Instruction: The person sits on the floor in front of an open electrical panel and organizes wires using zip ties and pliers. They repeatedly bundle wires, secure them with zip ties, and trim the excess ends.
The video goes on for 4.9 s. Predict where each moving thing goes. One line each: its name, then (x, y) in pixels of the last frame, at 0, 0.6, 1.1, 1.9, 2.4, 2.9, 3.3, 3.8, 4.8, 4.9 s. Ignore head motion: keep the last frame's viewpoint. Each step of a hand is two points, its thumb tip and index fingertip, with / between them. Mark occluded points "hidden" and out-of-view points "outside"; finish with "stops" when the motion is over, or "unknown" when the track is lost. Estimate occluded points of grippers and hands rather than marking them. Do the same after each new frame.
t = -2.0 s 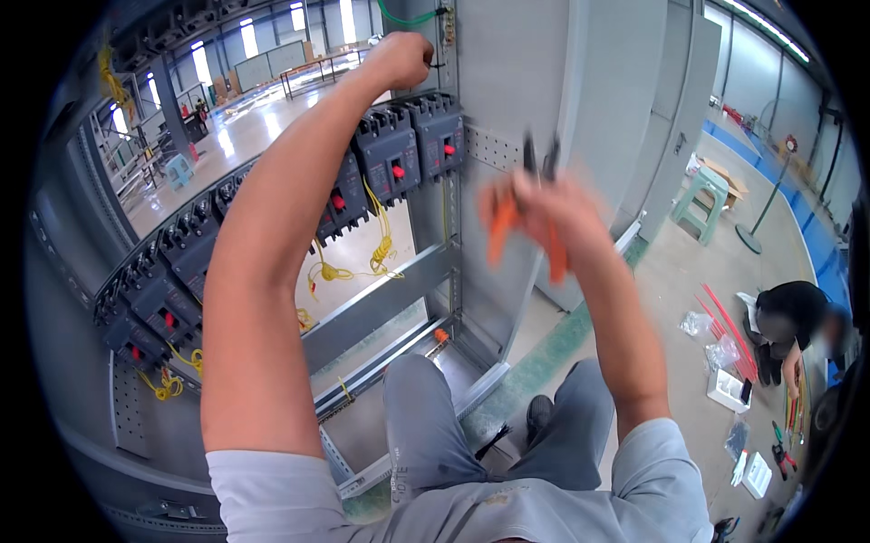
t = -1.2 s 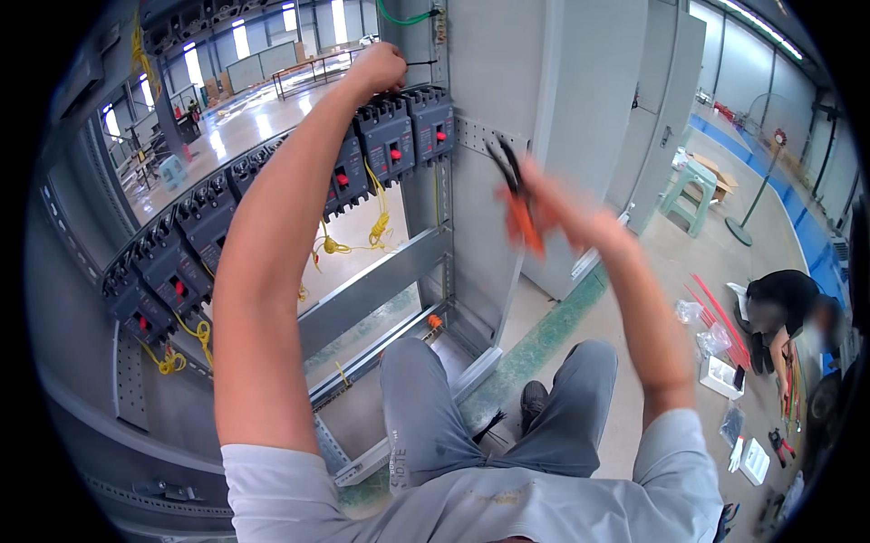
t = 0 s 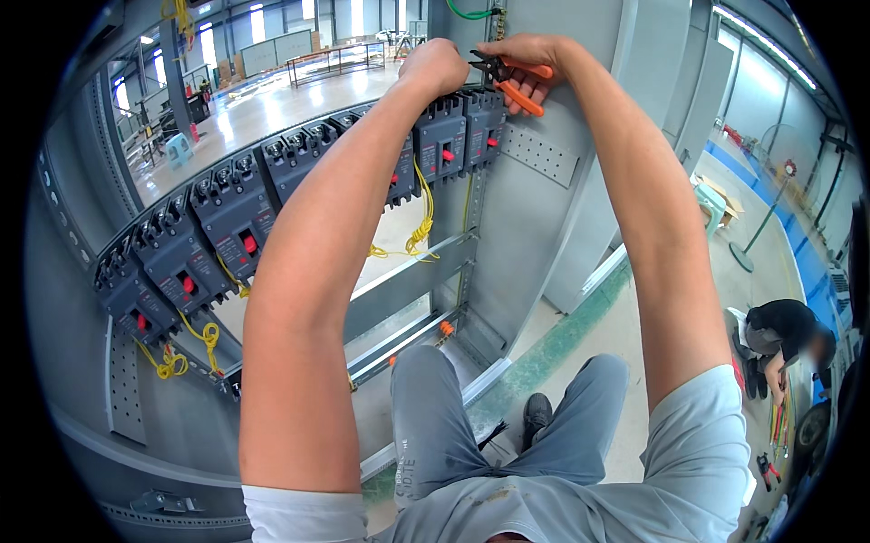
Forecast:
orange-handled pliers: (511, 77) (518, 74) (564, 311) (530, 387) (530, 387) (530, 387) (530, 387) hidden hidden hidden
bundle of black zip ties: (492, 434) (492, 434) (492, 434) (478, 447) (480, 445) (479, 442) (478, 440) (490, 421) stops
black zip tie: hidden hidden hidden hidden hidden hidden (505, 369) (488, 257) (465, 230) (463, 229)
left hand: (455, 65)/(454, 62) (458, 61)/(457, 59) (509, 315)/(509, 313) (477, 417)/(471, 413) (469, 418)/(463, 413) (504, 420)/(503, 409) (494, 433)/(491, 418) (456, 225)/(448, 214) (450, 223)/(455, 218) (447, 222)/(451, 214)
right hand: (479, 47)/(505, 88) (484, 51)/(506, 82) (562, 314)/(553, 321) (484, 444)/(476, 438) (485, 445)/(482, 443) (498, 421)/(497, 418) (501, 372)/(497, 370) (506, 291)/(506, 281) (486, 244)/(485, 235) (483, 239)/(481, 230)

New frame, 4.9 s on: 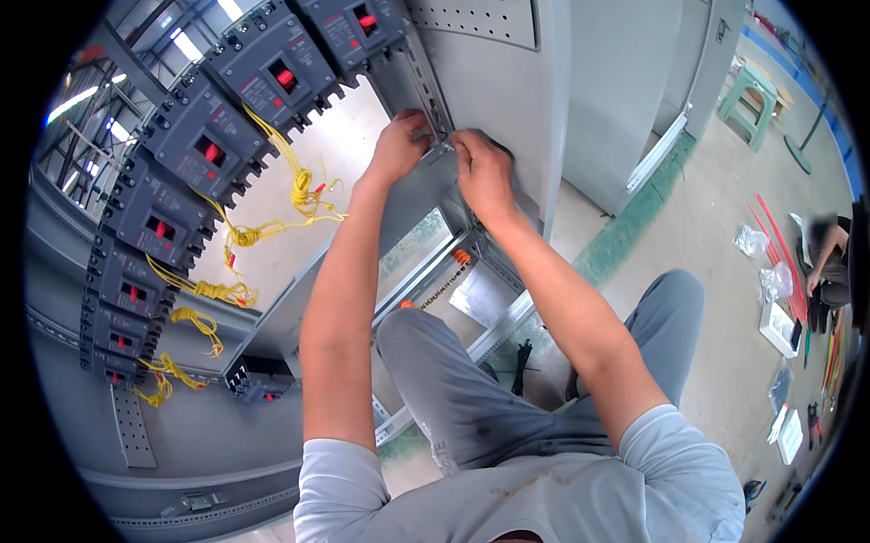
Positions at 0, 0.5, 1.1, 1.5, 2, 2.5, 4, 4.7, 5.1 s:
left hand: (422, 134)/(427, 123) (418, 144)/(429, 136) (427, 145)/(429, 137) (429, 145)/(432, 138) (429, 143)/(433, 136) (434, 147)/(440, 135) (426, 140)/(424, 137) stops
right hand: (464, 147)/(459, 136) (449, 141)/(450, 131) (449, 141)/(446, 132) (448, 142)/(446, 131) (448, 139)/(446, 133) (442, 144)/(444, 149) (451, 157)/(452, 169) (439, 149)/(432, 157) (448, 149)/(445, 164)

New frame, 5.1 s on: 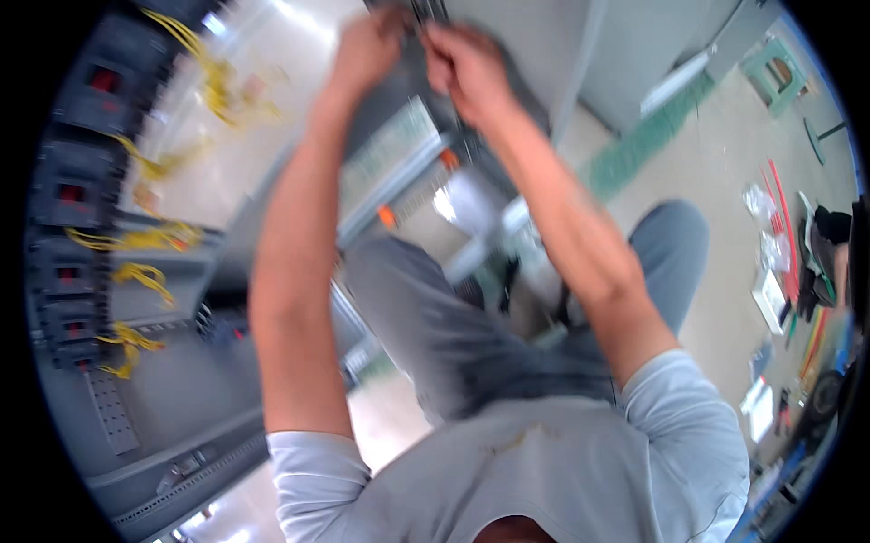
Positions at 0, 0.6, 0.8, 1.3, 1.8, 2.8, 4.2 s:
black zip tie: (417, 27) hidden hidden hidden (431, 48) stops
black zip tie: hidden hidden hidden hidden hidden (486, 162) (474, 145)
left hand: (399, 25)/(407, 16) (454, 132)/(449, 119) (464, 142)/(461, 133) (493, 239)/(490, 230) (523, 284)/(525, 272) (442, 159)/(437, 152) (449, 123)/(456, 119)
right hand: (434, 30)/(429, 48) (538, 275)/(542, 273) (520, 261)/(528, 259) (511, 264)/(514, 257) (529, 278)/(529, 278) (493, 187)/(488, 189) (487, 155)/(482, 159)

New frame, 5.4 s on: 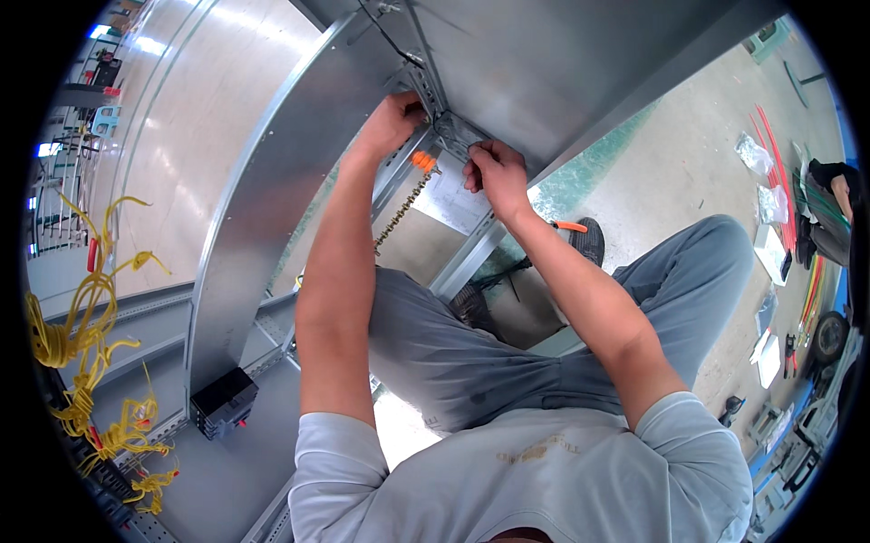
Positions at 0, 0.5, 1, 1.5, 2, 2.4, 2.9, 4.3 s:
black zip tie: (453, 140) (456, 131) (435, 122) (435, 125) (434, 127) (436, 128) (441, 132) (425, 132)
left hand: (424, 115)/(428, 102) (426, 111)/(433, 97) (413, 117)/(413, 111) (428, 127)/(431, 124) (428, 126)/(429, 123) (429, 132)/(430, 128) (430, 132)/(430, 129) (419, 121)/(419, 115)
right hand: (476, 147)/(470, 155) (479, 142)/(473, 148) (447, 124)/(443, 131) (448, 122)/(444, 130) (450, 122)/(445, 130) (449, 121)/(446, 131) (447, 138)/(447, 137) (434, 149)/(433, 147)

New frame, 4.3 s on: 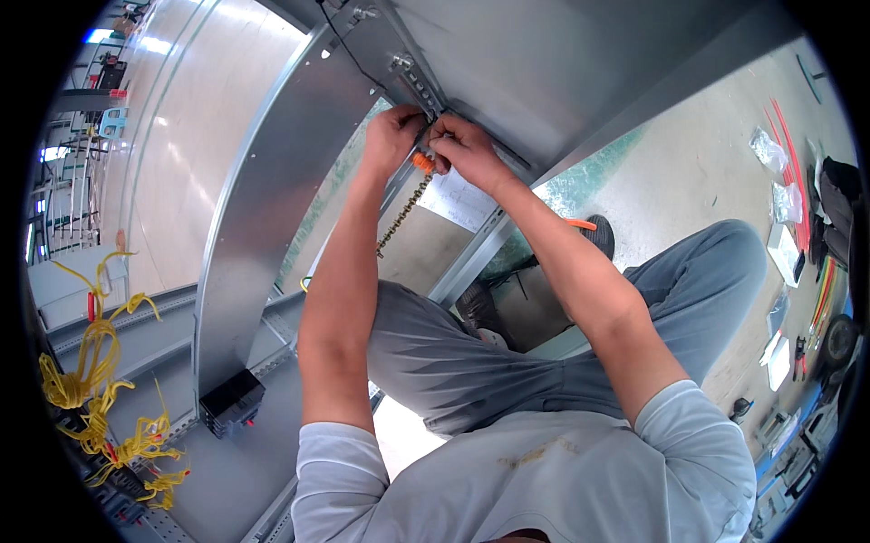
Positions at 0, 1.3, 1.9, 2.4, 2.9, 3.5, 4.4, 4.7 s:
black zip tie: (426, 132) (438, 125) (442, 124) (439, 131) (440, 124) (427, 129) hidden hidden
left hand: (419, 120)/(420, 114) (430, 115)/(435, 113) (429, 125)/(433, 114) (424, 121)/(430, 112) (426, 121)/(431, 112) (427, 122)/(434, 114) (307, 276)/(301, 269) (365, 287)/(353, 267)
right hand: (434, 150)/(433, 148) (448, 129)/(448, 131) (458, 136)/(461, 137) (450, 145)/(453, 144) (450, 131)/(453, 130) (422, 139)/(425, 145) (538, 254)/(534, 250) (529, 278)/(529, 271)

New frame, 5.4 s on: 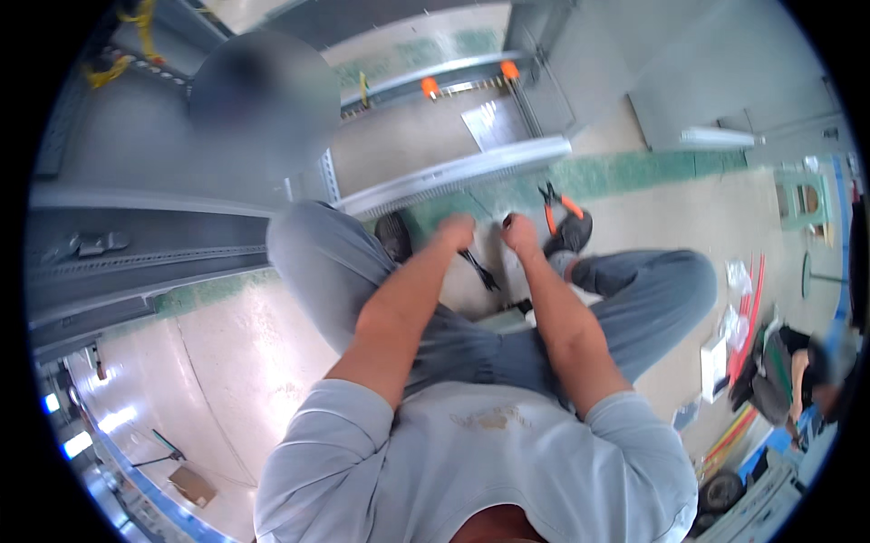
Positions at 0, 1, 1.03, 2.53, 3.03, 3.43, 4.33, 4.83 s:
bundle of black zip ties: (477, 267) (446, 242) (444, 241) hidden hidden hidden hidden hidden
black zip tie: hidden hidden hidden (383, 126) (383, 121) (378, 107) (384, 100) (385, 102)
left hand: (465, 234)/(466, 230) (456, 258)/(459, 257) (455, 256)/(457, 256) (377, 105)/(371, 99) (383, 101)/(371, 98) (382, 87)/(370, 95) (378, 94)/(381, 94) (378, 96)/(382, 94)
right hand: (504, 228)/(506, 224) (464, 256)/(471, 253) (467, 255)/(475, 252) (390, 149)/(387, 155) (385, 141)/(383, 148) (381, 126)/(377, 130) (387, 104)/(383, 111) (391, 106)/(385, 111)

